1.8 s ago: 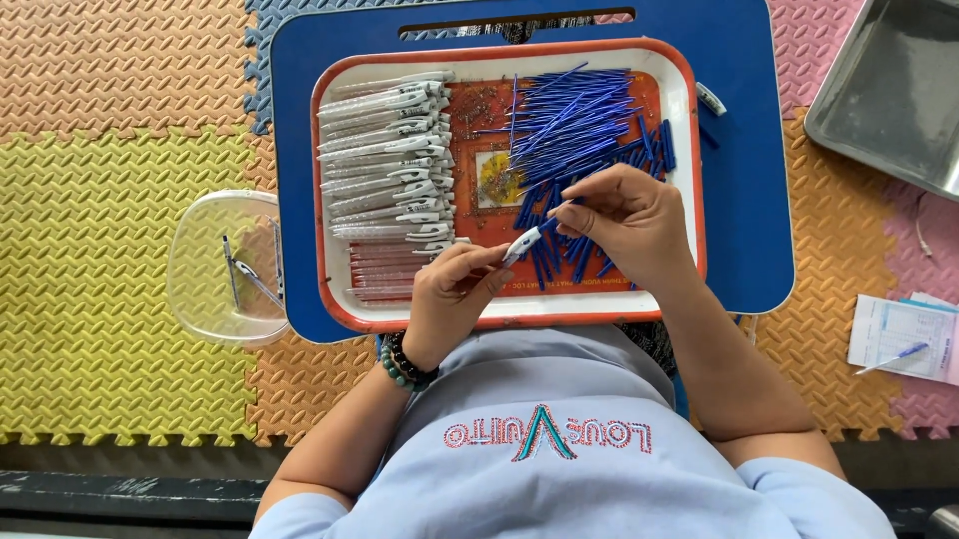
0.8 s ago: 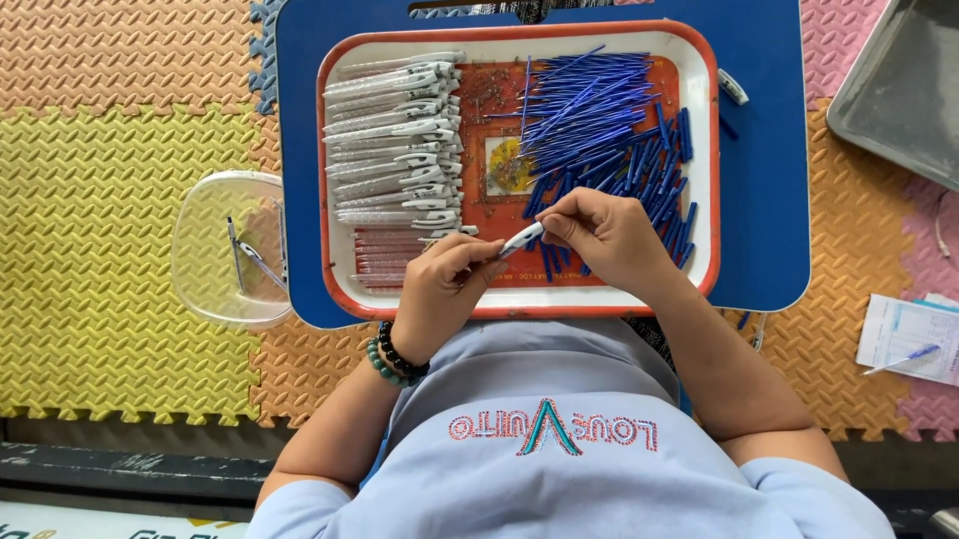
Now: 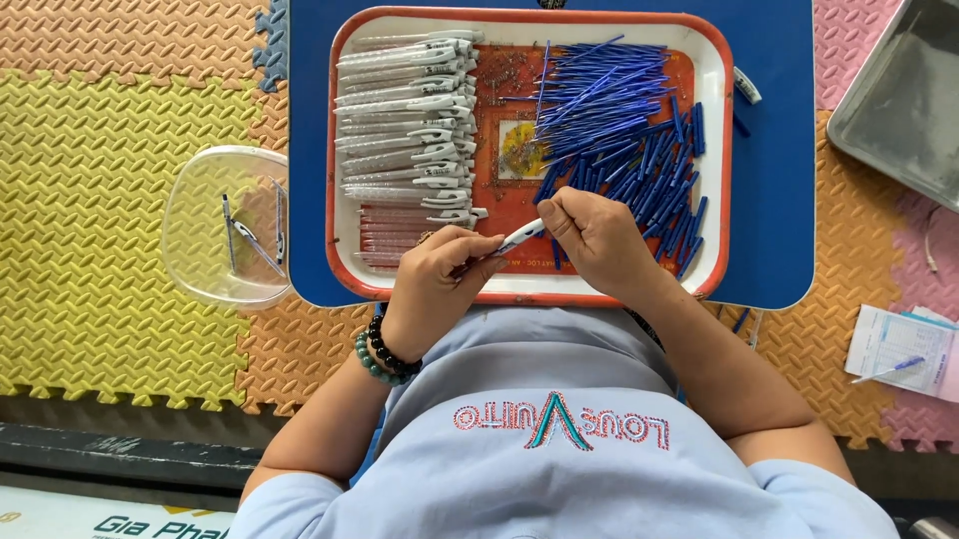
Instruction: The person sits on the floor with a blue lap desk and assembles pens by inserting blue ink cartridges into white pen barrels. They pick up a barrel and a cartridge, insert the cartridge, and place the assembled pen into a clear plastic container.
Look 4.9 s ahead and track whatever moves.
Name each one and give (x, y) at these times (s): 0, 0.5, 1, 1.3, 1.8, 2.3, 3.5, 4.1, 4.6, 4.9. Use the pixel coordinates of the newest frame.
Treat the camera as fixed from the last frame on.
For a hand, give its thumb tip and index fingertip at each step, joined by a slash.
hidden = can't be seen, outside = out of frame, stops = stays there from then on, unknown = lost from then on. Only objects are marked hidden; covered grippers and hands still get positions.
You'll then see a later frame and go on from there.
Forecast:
white pen barrel: (502, 247) (501, 245) (212, 206) (265, 239) stops
white pen barrel: hidden hidden hidden hidden (473, 257) (498, 258) (481, 243) stops
thin blue ink cartridge: hidden hidden hidden hidden hidden hidden (549, 129) (541, 186) (526, 208) hidden
left hand: (501, 257)/(502, 241) (498, 255)/(500, 241) (225, 219)/(199, 200) (389, 245)/(392, 237) (475, 256)/(484, 234) (496, 258)/(507, 235) (478, 241)/(492, 215) (479, 237)/(491, 216) (484, 251)/(503, 228) (480, 245)/(496, 219)
right hand: (545, 200)/(552, 234) (543, 192)/(547, 239) (530, 188)/(538, 185) (516, 198)/(529, 197) (533, 208)/(540, 195) (533, 216)/(538, 208) (557, 123)/(560, 118) (525, 181)/(529, 174) (640, 115)/(630, 97) (680, 121)/(699, 118)

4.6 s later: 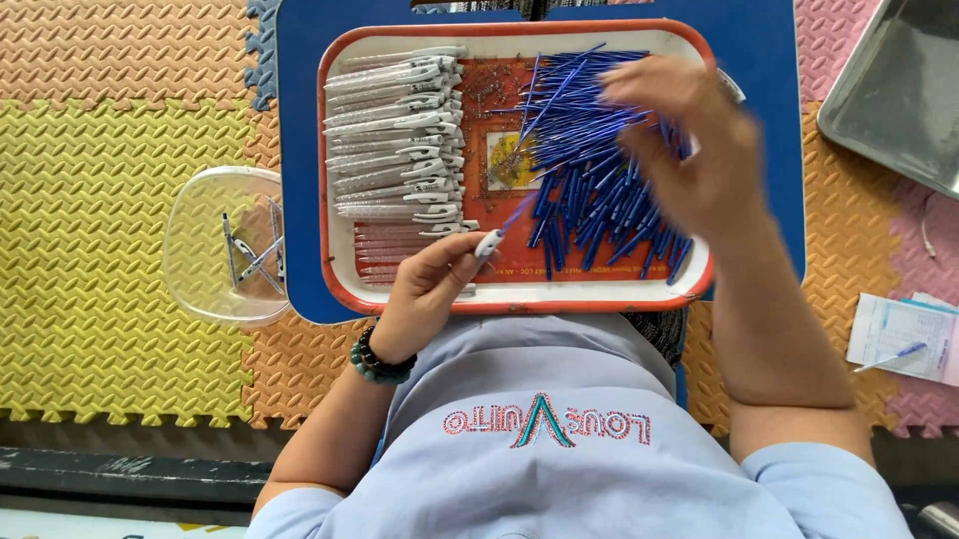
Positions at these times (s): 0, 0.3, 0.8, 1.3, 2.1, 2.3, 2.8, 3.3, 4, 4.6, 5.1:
white pen barrel: (474, 262) (472, 255) (497, 260) (500, 267) (510, 247) (510, 247) (506, 248) (502, 248) (218, 250) stops
white pen barrel: hidden hidden hidden hidden hidden hidden hidden hidden hidden (442, 240) (466, 249)
blue pen plunger: hidden (660, 118) (584, 153) (545, 193) (550, 196) (546, 200) (543, 202) (540, 207) (195, 219) hidden hidden
left hand: (474, 263)/(491, 239) (469, 257)/(483, 230) (491, 260)/(507, 229) (499, 266)/(510, 234) (494, 267)/(505, 243) (498, 271)/(510, 250) (495, 269)/(507, 248) (482, 272)/(498, 254) (361, 249)/(363, 241) (437, 251)/(441, 237) (461, 259)/(466, 244)
right hand: (617, 126)/(605, 109) (664, 123)/(683, 119) (589, 167)/(608, 114) (546, 199)/(552, 162) (554, 188)/(548, 185) (553, 189)/(546, 190) (545, 195)/(542, 202) (541, 197)/(530, 200) (507, 203)/(518, 194) (521, 201)/(518, 198) (509, 217)/(505, 213)

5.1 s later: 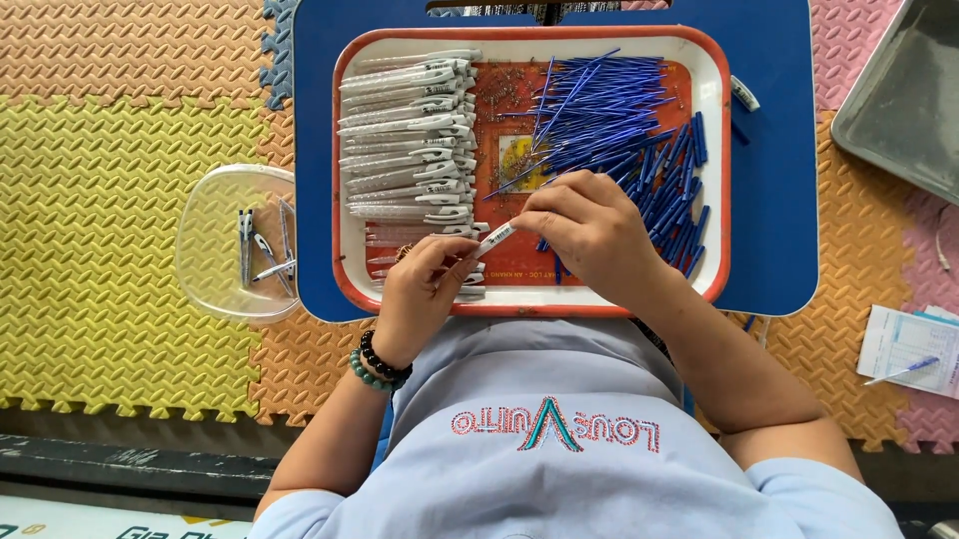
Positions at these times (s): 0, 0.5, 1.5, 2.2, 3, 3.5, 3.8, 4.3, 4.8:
white pen barrel: (477, 252) (456, 250) (481, 257) (476, 249) (482, 253) (473, 255) (477, 255) stops
left hand: (471, 261)/(477, 246) (456, 260)/(455, 230) (488, 269)/(485, 239) (478, 262)/(472, 232) (483, 268)/(480, 251) (473, 266)/(473, 253) (472, 266)/(476, 257) stops
right hand: (520, 221)/(517, 217) (518, 171)/(521, 171) (524, 206)/(525, 190) (537, 219)/(536, 212) (542, 212)/(539, 201) (554, 199)/(545, 192) (545, 211)/(535, 212) (527, 224)/(523, 225) (527, 209)/(539, 246)

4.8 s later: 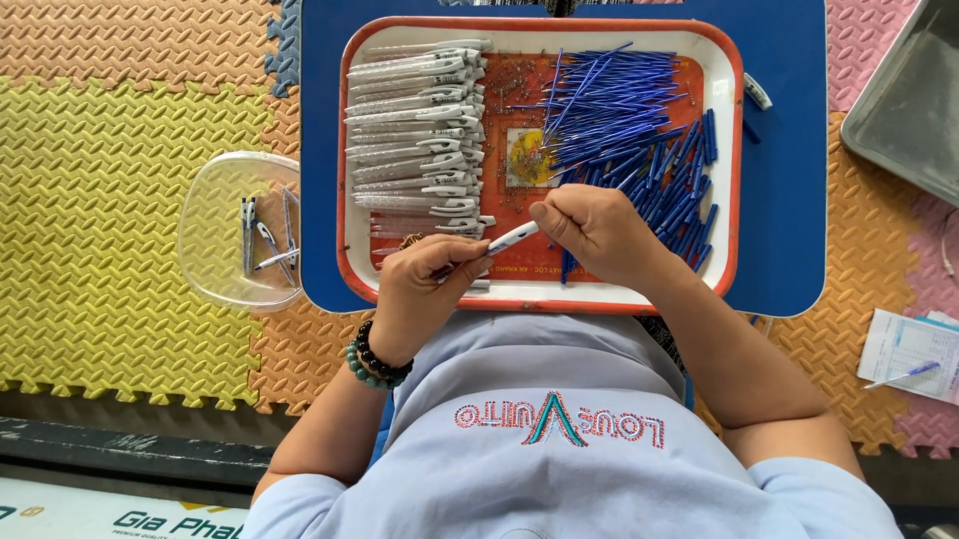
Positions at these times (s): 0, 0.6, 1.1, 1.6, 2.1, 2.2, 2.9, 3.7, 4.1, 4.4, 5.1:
white pen barrel: (491, 249) (489, 246) (234, 215) (253, 236) stops
white pen barrel: hidden hidden hidden hidden (456, 267) (457, 257) (478, 255) (472, 233) (479, 235) (496, 236) (494, 239)
thin blue ink cartridge: hidden hidden hidden hidden hidden hidden hidden (557, 153) (547, 186) (542, 193) hidden
tiny metal spring: hidden hidden hidden hidden (522, 195) (513, 210) (513, 223) hidden hidden hidden hidden
left hand: (489, 258)/(489, 251) (484, 257)/(486, 251) (243, 215)/(223, 203) (447, 287)/(453, 277) (456, 273)/(465, 260) (456, 254)/(465, 242) (471, 248)/(482, 239) (467, 239)/(476, 215) (475, 239)/(484, 217) (487, 241)/(497, 221) (488, 245)/(496, 225)
right hand: (537, 203)/(547, 240) (533, 195)/(553, 253) (513, 201)/(519, 197) (526, 201)/(529, 193) (532, 188)/(530, 187) (520, 204)/(518, 200) (522, 227)/(513, 215) (578, 147)/(576, 145) (573, 163)/(564, 170) (570, 166)/(550, 173) (601, 158)/(601, 152)

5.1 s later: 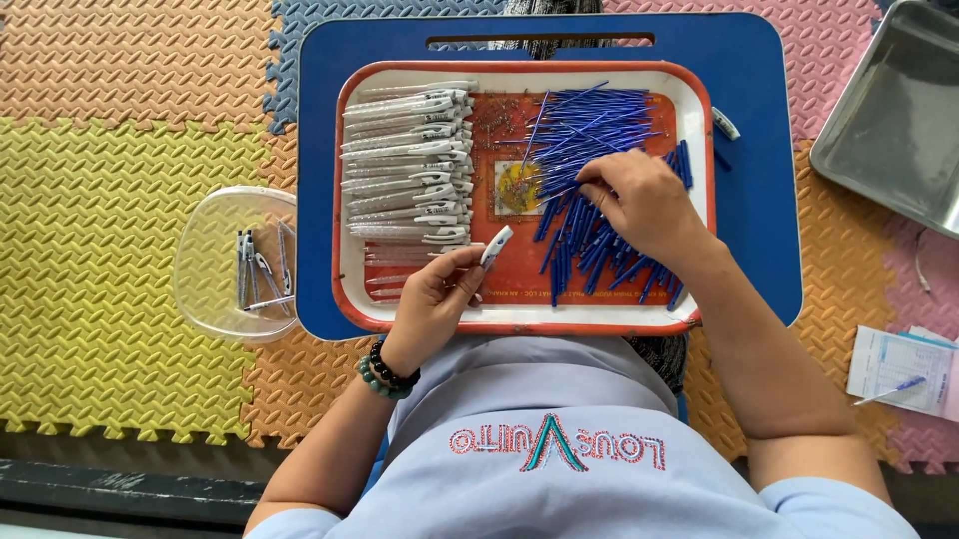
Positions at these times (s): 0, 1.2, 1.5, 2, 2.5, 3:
blue pen plunger: (583, 189) (535, 223) (532, 236) (526, 247) hidden hidden
right hand: (581, 187)/(581, 182) (549, 218)/(543, 209) (548, 224)/(540, 223) (527, 242)/(523, 244) (524, 227)/(539, 263) (515, 227)/(528, 270)

